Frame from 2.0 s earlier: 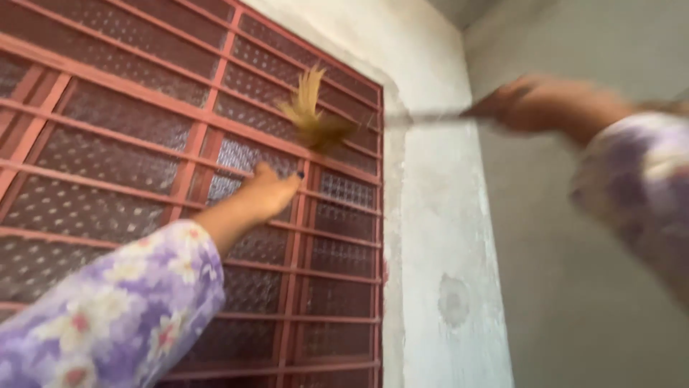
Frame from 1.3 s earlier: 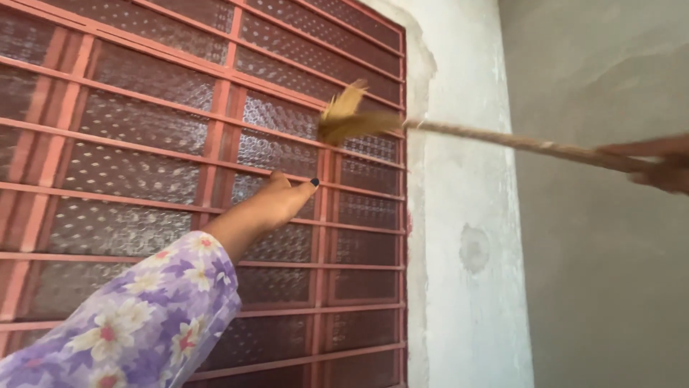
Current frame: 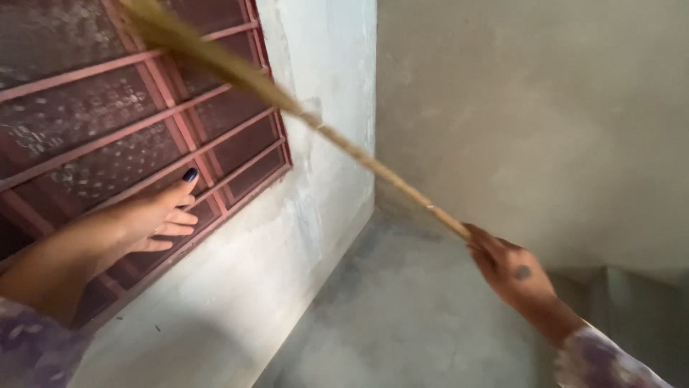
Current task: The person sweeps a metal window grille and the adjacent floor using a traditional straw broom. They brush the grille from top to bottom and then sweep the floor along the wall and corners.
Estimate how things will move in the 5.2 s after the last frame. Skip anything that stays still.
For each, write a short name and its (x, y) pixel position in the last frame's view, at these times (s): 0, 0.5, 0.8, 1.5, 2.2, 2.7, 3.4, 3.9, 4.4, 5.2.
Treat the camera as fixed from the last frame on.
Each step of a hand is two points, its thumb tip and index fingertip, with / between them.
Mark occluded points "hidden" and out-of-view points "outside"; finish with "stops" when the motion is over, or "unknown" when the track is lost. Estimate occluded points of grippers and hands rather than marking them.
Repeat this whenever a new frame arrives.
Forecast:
straw broom: (318, 125) (400, 213) (463, 239) (423, 231) (428, 217) (435, 209) (416, 228) (432, 231) (405, 266) (421, 220)
left hand: (195, 171)/(192, 197) (301, 185)/(304, 198) (348, 194)/(352, 200) (375, 190)/(381, 197) (386, 183)/(390, 187) (416, 181)/(418, 187) (420, 212)/(421, 213) (430, 241)/(430, 241) (425, 248)/(425, 248) (421, 248)/(420, 247)
right hand: (466, 248)/(464, 224) (509, 265)/(503, 250) (528, 272)/(528, 271) (467, 268)/(474, 273) (484, 229)/(482, 230) (485, 214)/(480, 216) (474, 224)/(462, 226) (478, 250)/(478, 248) (453, 266)/(453, 272) (467, 238)/(461, 237)

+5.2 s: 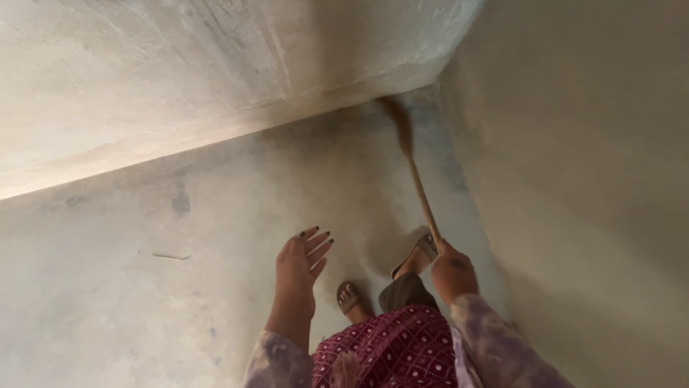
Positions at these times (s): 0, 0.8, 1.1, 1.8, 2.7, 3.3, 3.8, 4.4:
straw broom: (415, 172) (280, 211) (408, 167) (251, 253) (335, 196) (251, 241) (297, 174) (251, 277)
left hand: (299, 239)/(316, 229) (251, 258)/(267, 243) (257, 249)/(274, 234) (247, 268)/(261, 256) (387, 284)/(393, 269) (306, 263)/(332, 266) (340, 251)/(357, 255) (319, 296)/(334, 294)
right hand: (436, 253)/(437, 240) (363, 258)/(355, 249) (447, 239)/(444, 232) (337, 271)/(338, 259) (388, 284)/(381, 274) (318, 265)/(317, 272) (348, 274)/(345, 262) (319, 316)/(320, 314)

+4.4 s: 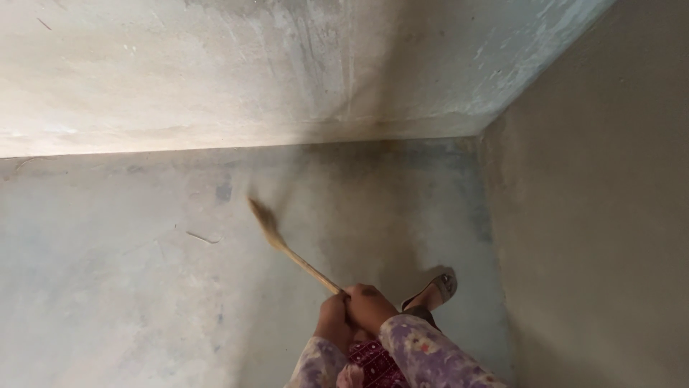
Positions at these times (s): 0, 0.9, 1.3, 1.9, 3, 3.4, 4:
straw broom: (292, 254) (345, 263) (390, 256) (436, 322) (411, 357) (252, 378) (432, 385)
left hand: (344, 289)/(358, 291) (392, 324)/(389, 323) (421, 327)/(418, 322) outside outside outside outside
right hand: (348, 300)/(347, 301) (392, 325)/(382, 327) (444, 366)/(440, 349) outside outside outside outside

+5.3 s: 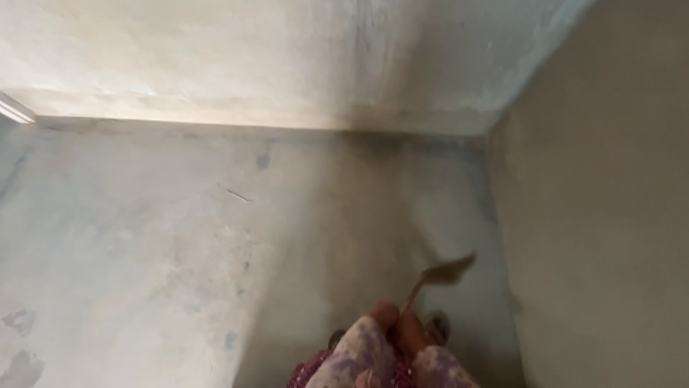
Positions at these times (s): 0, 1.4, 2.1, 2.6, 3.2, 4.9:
straw broom: (422, 281) (273, 251) (357, 198) (375, 159) (360, 156) (372, 157)
left hand: (400, 309)/(395, 309) (341, 307)/(334, 294) (394, 244)/(390, 230) (403, 210)/(400, 212) (425, 195)/(422, 195) (367, 147)/(362, 157)
right hand: (390, 315)/(388, 310) (325, 294)/(321, 299) (388, 223)/(382, 233) (399, 191)/(395, 201) (423, 193)/(418, 199) (423, 180)/(427, 184)

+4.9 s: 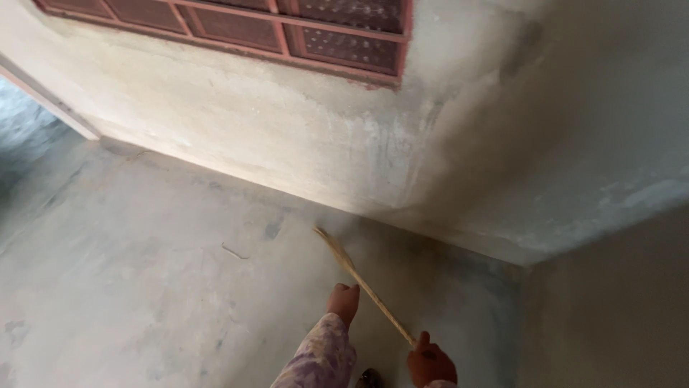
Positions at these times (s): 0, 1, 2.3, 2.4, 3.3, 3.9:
straw broom: (366, 288) (462, 341) (412, 302) (445, 323) (428, 362) (327, 289)
left hand: (356, 285)/(350, 291) (375, 304)/(374, 304) (343, 279)/(341, 292) (348, 284)/(346, 297) (335, 292)/(334, 303) (302, 265)/(303, 275)
right hand: (416, 342)/(421, 344) outside (469, 387)/(458, 375) outside outside (392, 364)/(385, 346)

